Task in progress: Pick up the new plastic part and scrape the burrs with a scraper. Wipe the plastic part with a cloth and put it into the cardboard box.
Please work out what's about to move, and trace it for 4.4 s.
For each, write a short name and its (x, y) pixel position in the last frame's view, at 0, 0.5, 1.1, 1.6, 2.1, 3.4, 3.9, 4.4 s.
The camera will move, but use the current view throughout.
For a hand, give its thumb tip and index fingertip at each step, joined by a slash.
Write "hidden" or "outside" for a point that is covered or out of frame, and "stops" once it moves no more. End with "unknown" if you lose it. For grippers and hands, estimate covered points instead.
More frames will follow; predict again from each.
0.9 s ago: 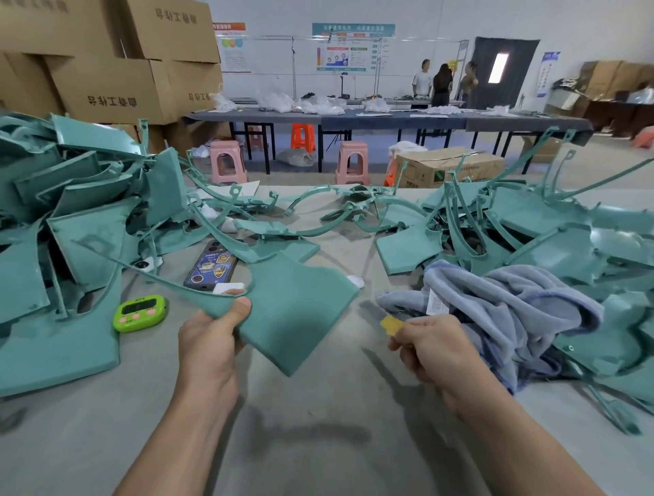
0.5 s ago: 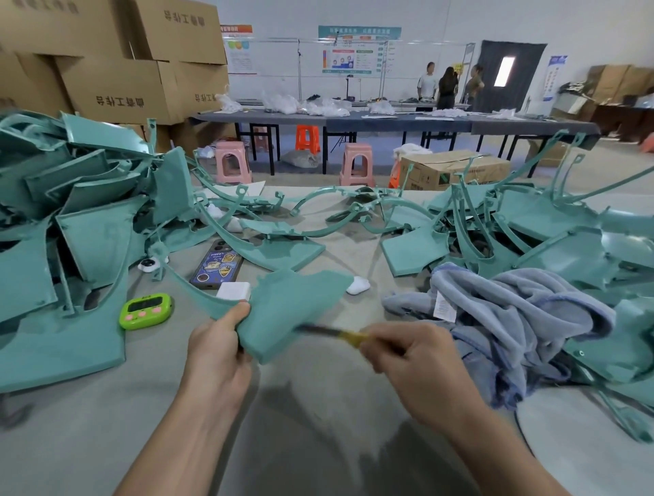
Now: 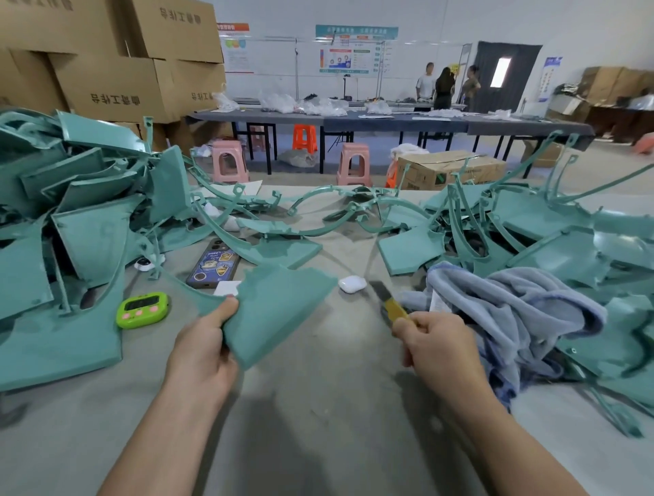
teal plastic part with curved arm: (271, 307) (332, 335) (320, 309) (298, 329) (305, 349) (340, 244) (354, 316) outside
yellow-handled scraper knife: (391, 306) (387, 323) (380, 353) stops
blue-grey cloth: (511, 317) (511, 317) (516, 312) (407, 320) (388, 314) (446, 333) (480, 317) (480, 317)
left hand: (243, 299)/(251, 291) (271, 289)/(315, 294) (295, 311)/(313, 296) (297, 299)/(321, 299) (306, 309)/(322, 297) (284, 302)/(283, 273) (304, 318)/(306, 289) outside
right hand: (395, 319)/(404, 352) (359, 319)/(350, 318) (451, 317)/(445, 303) (325, 292)/(326, 283) (294, 285)/(295, 257) (459, 293)/(460, 246) (371, 325)/(362, 313) outside

